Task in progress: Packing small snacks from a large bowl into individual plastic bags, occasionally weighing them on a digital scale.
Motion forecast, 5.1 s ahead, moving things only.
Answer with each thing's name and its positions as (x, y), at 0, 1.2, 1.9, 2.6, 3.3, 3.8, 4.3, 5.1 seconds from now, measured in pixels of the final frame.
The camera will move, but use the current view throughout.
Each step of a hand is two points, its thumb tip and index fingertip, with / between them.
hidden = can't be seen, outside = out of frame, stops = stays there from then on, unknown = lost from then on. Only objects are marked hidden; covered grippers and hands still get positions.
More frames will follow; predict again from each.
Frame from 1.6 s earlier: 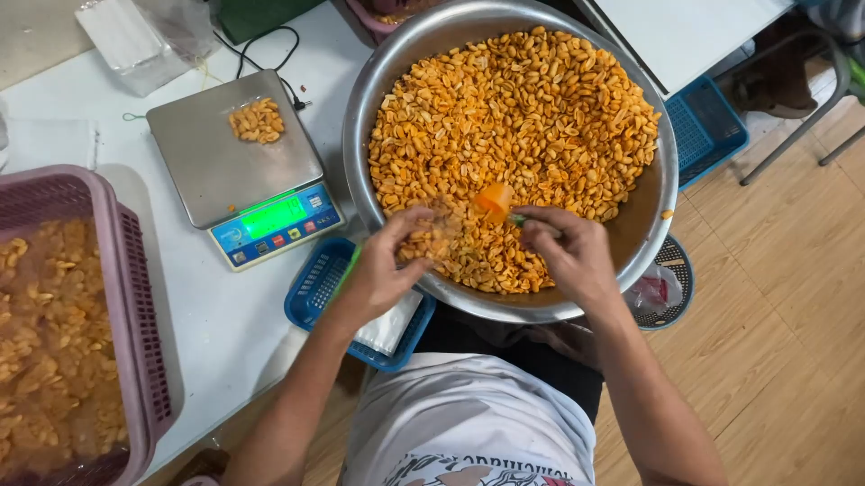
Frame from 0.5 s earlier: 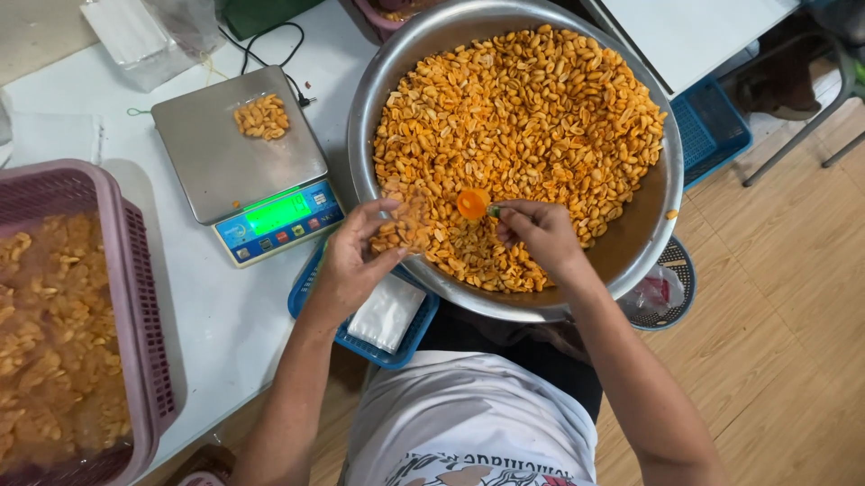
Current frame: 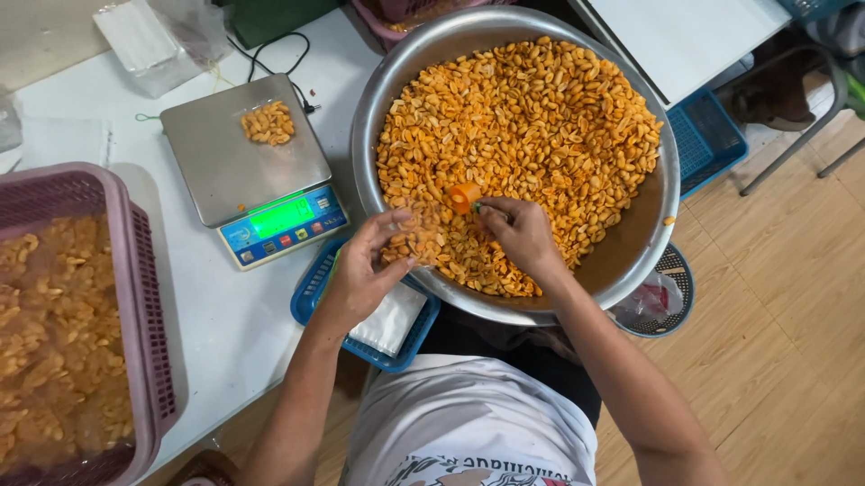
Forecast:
orange scoop with green handle: (465, 198) (508, 201) (480, 193) (461, 212) (499, 181) (493, 225) (491, 229) (520, 241)
small clear snack bag: (414, 238) (188, 226) hidden hidden hidden hidden hidden hidden
small clear snack bag: (268, 123) (268, 123) (268, 123) (268, 123) (268, 123) (268, 123) (224, 161) hidden
small clear snack bag: hidden hidden hidden (388, 265) (467, 221) (221, 131) (219, 136) (215, 145)
left hand: (413, 264)/(410, 211) (181, 237)/(193, 249) (395, 303)/(371, 290) (395, 251)/(397, 252) (475, 243)/(470, 200) (233, 113)/(233, 116) (184, 146)/(183, 144) (376, 300)/(363, 303)
right hand: (489, 212)/(480, 201) (548, 215)/(537, 204) (484, 227)/(487, 227) (500, 220)/(486, 223) (529, 216)/(524, 197) (517, 248)/(508, 233) (520, 247)/(515, 237) (516, 268)/(518, 261)

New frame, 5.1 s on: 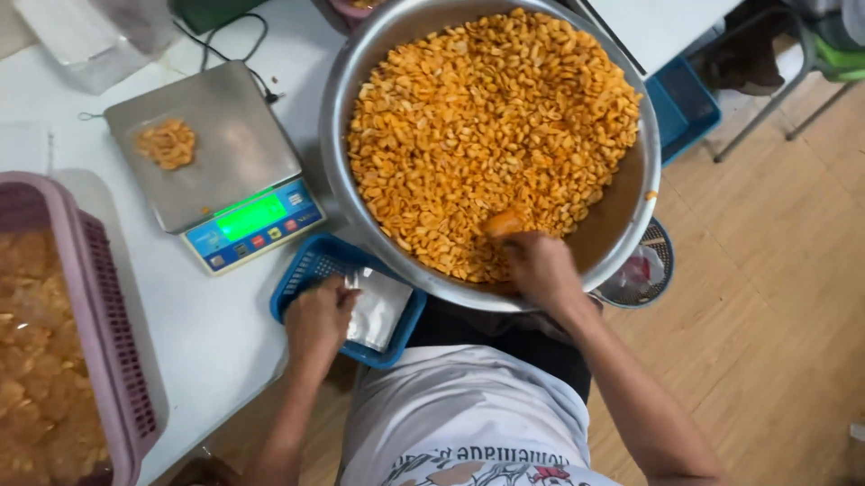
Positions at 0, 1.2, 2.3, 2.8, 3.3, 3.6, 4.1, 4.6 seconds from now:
orange scoop with green handle: (504, 224) (459, 177) (466, 214) (475, 221) (452, 221) (434, 235) (441, 190) (469, 177)
small clear snack bag: (166, 143) (166, 143) (147, 141) (28, 331) hidden hidden hidden hidden
small clear snack bag: (362, 293) (445, 228) (230, 122) stops
small clear snack bag: hidden hidden hidden hidden (363, 290) (314, 273) (384, 223) (451, 216)
left hand: (360, 294)/(347, 298) (447, 222)/(445, 199) (156, 158)/(150, 159) (69, 355)/(70, 333) (359, 295)/(349, 295) (308, 278)/(322, 272) (390, 223)/(384, 222) (461, 225)/(459, 200)
right hand: (502, 252)/(503, 244) (490, 210)/(480, 195) (499, 224)/(485, 219) (508, 228)/(497, 225) (462, 249)/(452, 243) (454, 234)/(447, 233) (483, 195)/(467, 192) (503, 210)/(491, 194)

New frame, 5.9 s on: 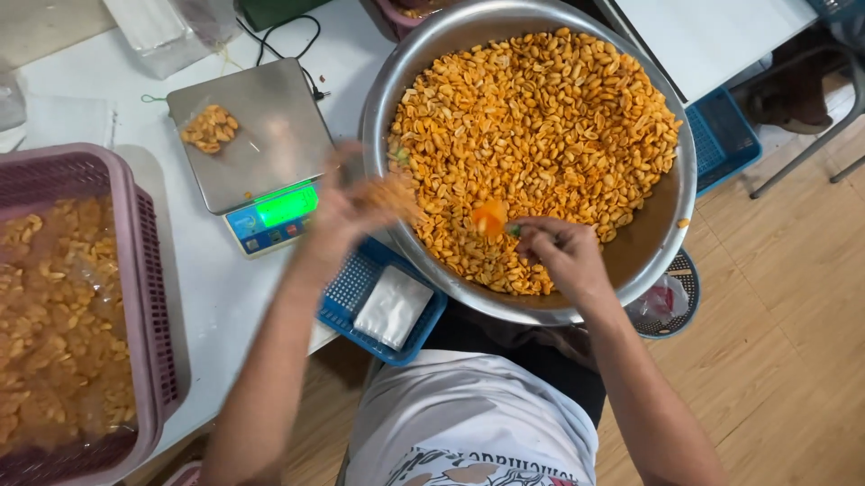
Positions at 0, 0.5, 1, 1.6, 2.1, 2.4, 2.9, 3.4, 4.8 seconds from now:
orange scoop with green handle: (491, 219) (529, 183) (506, 164) (474, 221) (483, 252) (483, 215) (508, 188) (522, 204) (504, 236)
small clear snack bag: (388, 197) (411, 215) hidden hidden hidden hidden hidden hidden hidden
small clear snack bag: (210, 128) (210, 128) (210, 128) (210, 128) (210, 128) (210, 128) (210, 128) (210, 128) (486, 258)
small clear snack bag: hidden hidden hidden (381, 297) (381, 266) (424, 237) (483, 221) (404, 157) (270, 119)
left hand: (403, 221)/(361, 136) (403, 214)/(397, 195) (130, 184)/(105, 172) (377, 291)/(371, 299) (384, 265)/(391, 257) (431, 238)/(425, 231) (487, 241)/(493, 211) (409, 157)/(406, 145) (483, 230)/(494, 227)
right hand: (531, 235)/(517, 225) (561, 215)/(553, 198) (521, 168)/(546, 202) (503, 234)/(492, 233) (504, 252)/(497, 250) (523, 227)/(510, 225) (536, 222)/(529, 203) (562, 218)/(551, 213) (533, 248)/(523, 242)

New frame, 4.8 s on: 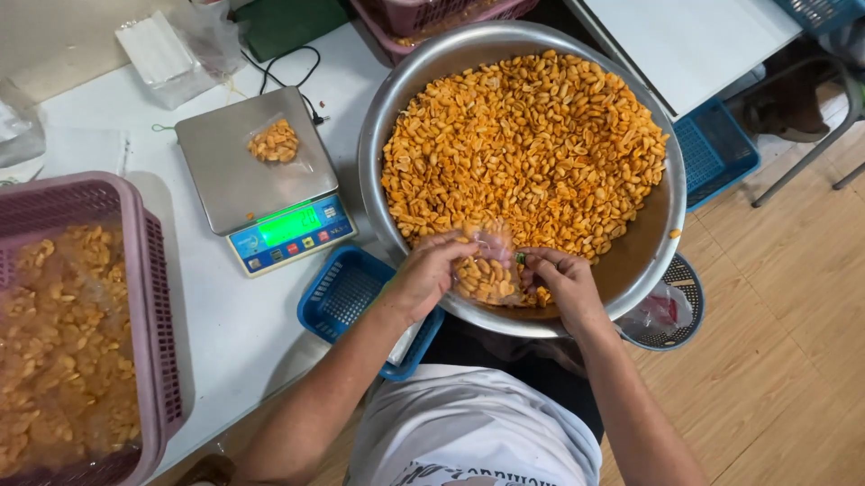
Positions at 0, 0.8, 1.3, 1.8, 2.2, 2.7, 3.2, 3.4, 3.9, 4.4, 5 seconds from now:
orange scoop with green handle: (503, 248) (489, 246) (494, 252) (564, 205) (495, 259) (454, 241) (483, 209) (503, 200) (513, 223) (496, 246) (502, 248)
small clear snack bag: (485, 270) (508, 287) hidden hidden hidden hidden hidden hidden hidden hidden hidden
small clear snack bag: (274, 142) (274, 142) (274, 142) (274, 142) (274, 142) (274, 142) (274, 142) (274, 142) (274, 142) (289, 161) (482, 261)
small clear snack bag: hidden hidden hidden hidden (364, 279) (402, 258) (473, 252) (479, 239) (247, 133) (215, 148) (215, 148)
left hand: (481, 243)/(491, 239) (503, 272)/(491, 272) (196, 224)/(214, 217) (379, 283)/(353, 265) (360, 287)/(361, 293) (409, 264)/(407, 262) (480, 256)/(474, 228) (484, 251)/(490, 219) (261, 116)/(263, 113) (254, 140)/(263, 137) (475, 243)/(490, 236)
right hand: (531, 259)/(522, 253) (528, 269)/(511, 259) (529, 262)/(521, 255) (568, 234)/(570, 221) (507, 279)/(500, 274) (495, 250)/(485, 250) (512, 239)/(503, 225) (535, 229)/(524, 212) (551, 237)/(537, 229) (530, 259)/(519, 250) (531, 259)/(520, 250)

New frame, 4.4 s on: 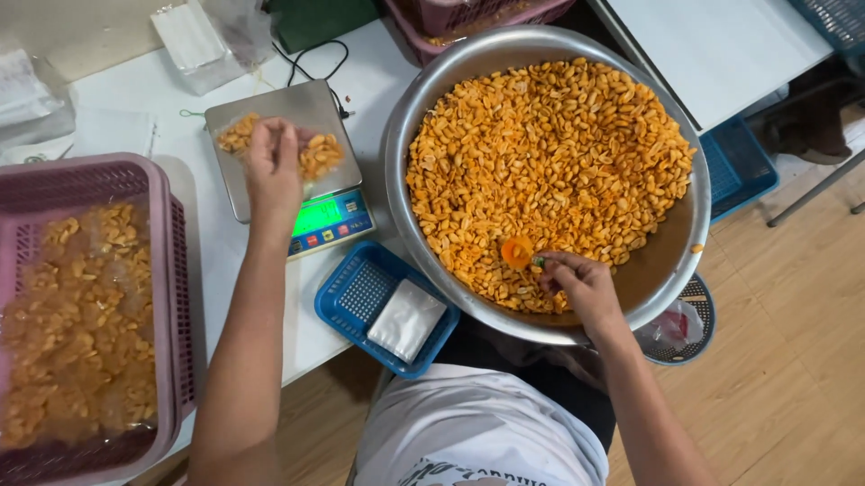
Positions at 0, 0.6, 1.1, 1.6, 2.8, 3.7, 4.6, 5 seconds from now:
orange scoop with green handle: (518, 251) (523, 254) (516, 256) (536, 248) (507, 222) (548, 219) (519, 257) (556, 204)
small clear snack bag: (318, 155) (503, 265) (390, 315) hidden hidden hidden hidden hidden
small clear snack bag: (236, 134) (236, 134) (236, 134) (236, 134) (236, 134) (236, 134) (96, 374) hidden
small clear snack bag: hidden hidden hidden hidden (470, 253) (431, 157) (329, 130) (329, 130)
left hand: (288, 132)/(296, 130) (502, 248)/(517, 242) (358, 331)/(395, 327) (306, 321)/(281, 297) (477, 258)/(471, 244) (410, 140)/(417, 145) (110, 370)/(101, 381) (404, 308)/(383, 278)
right hand: (552, 266)/(541, 257) (552, 267)/(540, 257) (553, 270)/(540, 260) (570, 260)/(560, 253) (543, 243)/(527, 235) (577, 246)/(566, 232) (554, 279)/(540, 266) (557, 233)/(555, 227)

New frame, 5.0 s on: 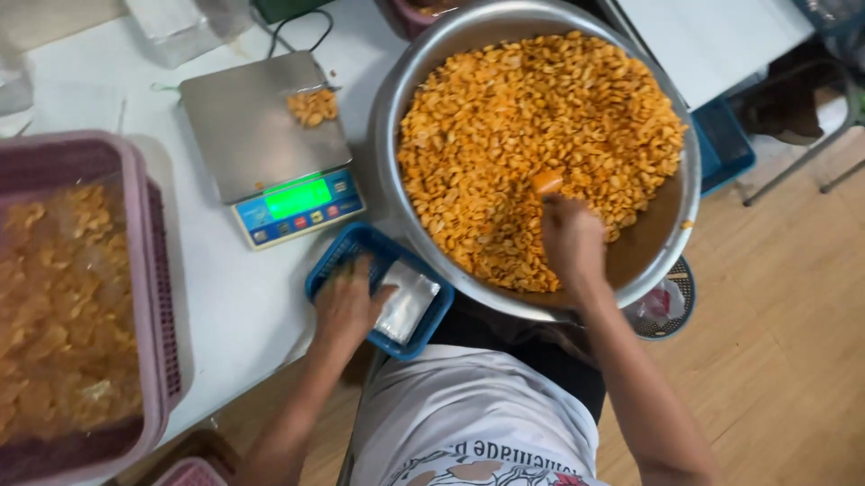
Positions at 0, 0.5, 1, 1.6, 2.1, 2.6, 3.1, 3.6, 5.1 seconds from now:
orange scoop with green handle: (546, 182) (465, 233) (486, 195) (534, 178) (478, 231) (497, 217) (537, 172) (523, 160) (494, 195)
small clear snack bag: (312, 107) (312, 107) (312, 107) (312, 107) (312, 107) (389, 167) (476, 216) hidden hidden
small clear snack bag: hidden (362, 249) (452, 222) (476, 221) (233, 104) stops
left hand: (393, 291)/(371, 261) (352, 257)/(354, 244) (461, 227)/(454, 224) (479, 213)/(477, 208) (303, 126)/(306, 117) (380, 159)/(360, 125) (486, 243)/(473, 192) (98, 342)/(60, 378) (450, 222)/(443, 216)
right hand: (548, 212)/(545, 206) (488, 233)/(476, 232) (523, 220)/(508, 208) (580, 198)/(562, 186) (506, 256)/(491, 244) (536, 231)/(521, 223) (564, 206)/(553, 192) (544, 176)/(531, 198) (534, 202)/(518, 197)

